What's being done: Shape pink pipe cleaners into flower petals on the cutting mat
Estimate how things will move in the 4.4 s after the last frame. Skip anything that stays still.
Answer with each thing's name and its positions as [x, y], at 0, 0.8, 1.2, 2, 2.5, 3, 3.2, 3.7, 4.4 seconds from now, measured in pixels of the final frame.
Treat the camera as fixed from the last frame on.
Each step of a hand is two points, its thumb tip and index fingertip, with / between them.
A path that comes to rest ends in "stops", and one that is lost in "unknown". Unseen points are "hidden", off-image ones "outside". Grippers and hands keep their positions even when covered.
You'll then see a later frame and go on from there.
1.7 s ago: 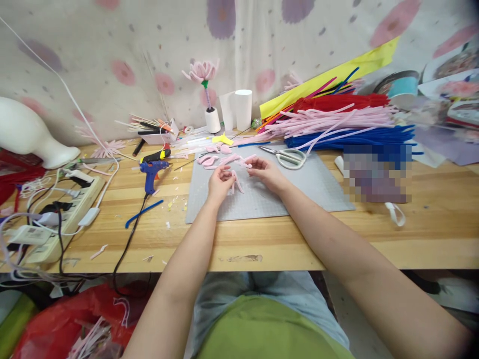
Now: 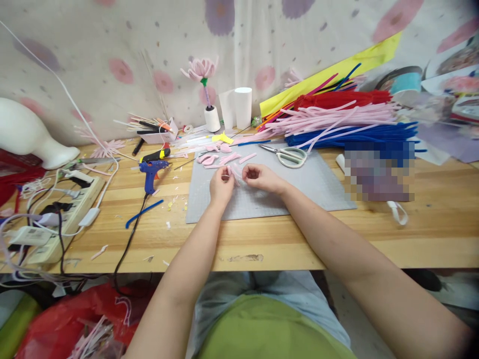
pink pipe cleaner petal cluster: [234, 177] [237, 174] [240, 167] [247, 171] [245, 169] [245, 170] [245, 170] [246, 171] [248, 172]
left hand: [233, 175]/[232, 168] [235, 176]/[236, 163] [238, 177]/[236, 159] [241, 177]/[242, 176] [238, 177]/[239, 178] [236, 176]/[238, 177] [237, 176]/[238, 174] [244, 173]/[243, 170] [246, 174]/[246, 178]
right hand: [245, 183]/[245, 179] [241, 182]/[242, 176] [241, 174]/[245, 162] [260, 154]/[264, 159] [254, 151]/[255, 158] [249, 159]/[254, 162] [250, 159]/[255, 162] [244, 165]/[246, 164] [248, 160]/[254, 164]

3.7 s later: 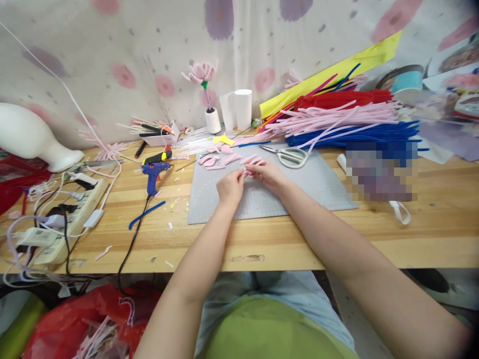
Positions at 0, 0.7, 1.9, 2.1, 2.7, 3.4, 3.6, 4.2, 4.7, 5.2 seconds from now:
pink pipe cleaner petal cluster: [246, 172] [249, 173] [246, 173] [247, 173] [235, 167] [227, 171] [231, 172] [229, 169] [222, 168] [230, 169]
short pink pipe cleaner piece: [248, 159] [248, 159] [248, 159] [248, 159] [248, 159] [242, 159] [242, 176] [236, 179] [236, 181] [241, 181]
left hand: [245, 174]/[244, 171] [246, 175]/[247, 178] [241, 177]/[242, 178] [243, 176]/[244, 177] [237, 171]/[239, 174] [230, 169]/[232, 169] [234, 170]/[236, 170] [231, 171]/[231, 171] [226, 168]/[227, 170] [243, 176]/[240, 175]
right hand: [245, 166]/[246, 165] [248, 161]/[254, 165] [241, 165]/[247, 169] [243, 163]/[249, 169] [250, 153]/[249, 157] [246, 163]/[243, 159] [241, 174]/[241, 169] [243, 180]/[234, 173] [240, 172]/[243, 170] [242, 174]/[243, 166]

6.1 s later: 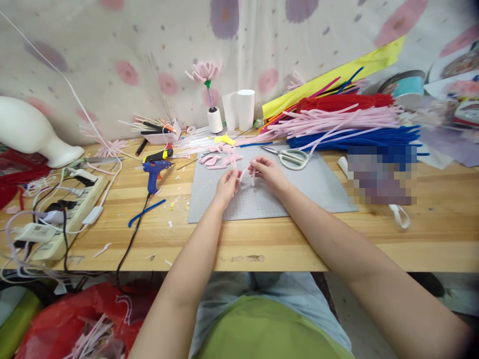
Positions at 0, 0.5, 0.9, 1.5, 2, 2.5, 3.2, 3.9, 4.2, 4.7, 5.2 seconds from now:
pink pipe cleaner petal cluster: [237, 169] [245, 170] [243, 170] [246, 176] [246, 179] [235, 177] [229, 176] [236, 175] [234, 175] [230, 176] [240, 182]
left hand: [238, 170]/[242, 175] [244, 179]/[245, 182] [244, 177]/[245, 180] [243, 175]/[247, 179] [243, 176]/[240, 167] [235, 167]/[233, 171] [222, 165]/[225, 167] [228, 165]/[230, 168] [228, 166]/[228, 170] [225, 166]/[225, 167] [246, 173]/[243, 177]
right hand: [250, 162]/[253, 165] [254, 156]/[257, 159] [243, 172]/[246, 173] [246, 165]/[246, 169] [247, 163]/[247, 168] [233, 176]/[238, 178] [230, 181]/[236, 175] [233, 190]/[238, 180] [233, 178]/[235, 176] [234, 177]/[236, 185] [241, 169]/[240, 168]

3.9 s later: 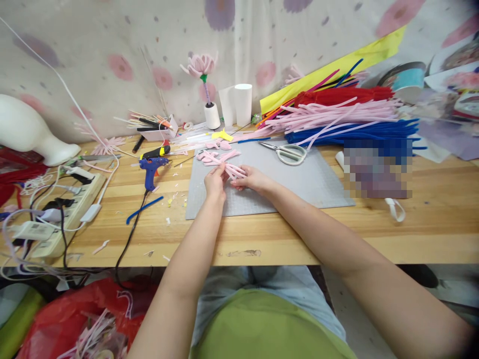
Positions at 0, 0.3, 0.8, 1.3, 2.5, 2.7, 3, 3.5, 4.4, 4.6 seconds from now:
pink pipe cleaner petal cluster: [233, 172] [231, 171] [227, 172] [237, 178] [239, 170] [233, 177] [238, 172] [235, 173] [243, 166] [238, 169]
left hand: [225, 161]/[227, 164] [225, 162]/[225, 166] [222, 162]/[222, 163] [243, 169]/[240, 173] [238, 166]/[242, 170] [236, 169]/[237, 171] [238, 168]/[241, 171] stops
right hand: [230, 186]/[235, 176] [230, 174]/[232, 172] [231, 173]/[233, 181] [237, 165]/[238, 164] [239, 160]/[247, 167] [242, 163]/[245, 159] [243, 164]/[242, 160] [240, 169]/[236, 170] [242, 166]/[246, 170] [251, 156]/[247, 160]

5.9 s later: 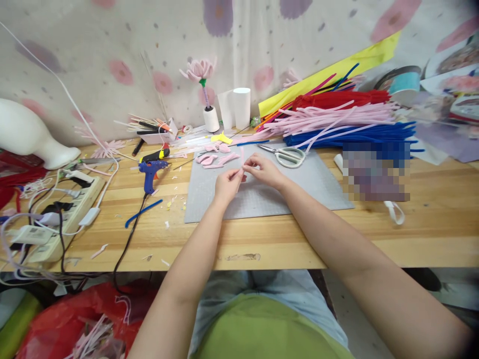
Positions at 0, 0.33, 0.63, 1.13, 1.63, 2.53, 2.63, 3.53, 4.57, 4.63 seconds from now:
pink pipe cleaner petal cluster: [241, 174] [235, 172] [230, 180] [233, 182] [228, 179] [232, 180] [234, 180] [239, 178] stops
left hand: [244, 170]/[246, 173] [239, 166]/[238, 168] [231, 168]/[232, 173] [237, 172]/[233, 178] [226, 163]/[222, 171] [233, 166]/[229, 172] [234, 168]/[232, 173] [237, 171]/[237, 171] [234, 167]/[232, 171] [233, 166]/[231, 171]
right hand: [244, 168]/[246, 171] [244, 167]/[244, 170] [243, 171]/[243, 174] [240, 171]/[242, 175] [230, 180]/[236, 185] [231, 177]/[233, 183] [232, 177]/[235, 182] [238, 177]/[240, 181] [237, 167]/[240, 178] [236, 168]/[239, 178]

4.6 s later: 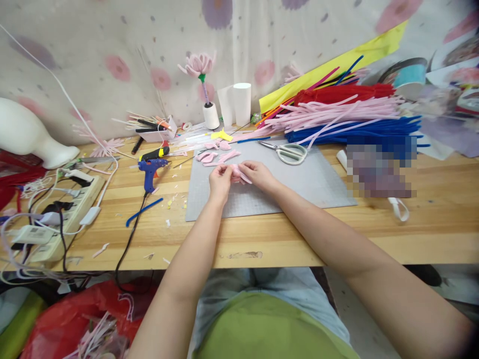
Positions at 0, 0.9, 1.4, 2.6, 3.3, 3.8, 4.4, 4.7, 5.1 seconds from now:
left hand: [234, 163]/[231, 168] [233, 165]/[231, 168] [231, 165]/[229, 169] [234, 161]/[237, 165] [246, 174]/[244, 161] [246, 170]/[251, 174] [250, 172]/[248, 177] [250, 169]/[250, 173] [245, 168]/[246, 174]
right hand: [236, 165]/[239, 176] [233, 180]/[236, 183] [233, 181]/[234, 183] [232, 178]/[235, 183] [244, 172]/[240, 175] [245, 165]/[244, 166] [245, 167]/[245, 168] [244, 161]/[249, 165] [241, 168]/[242, 171]

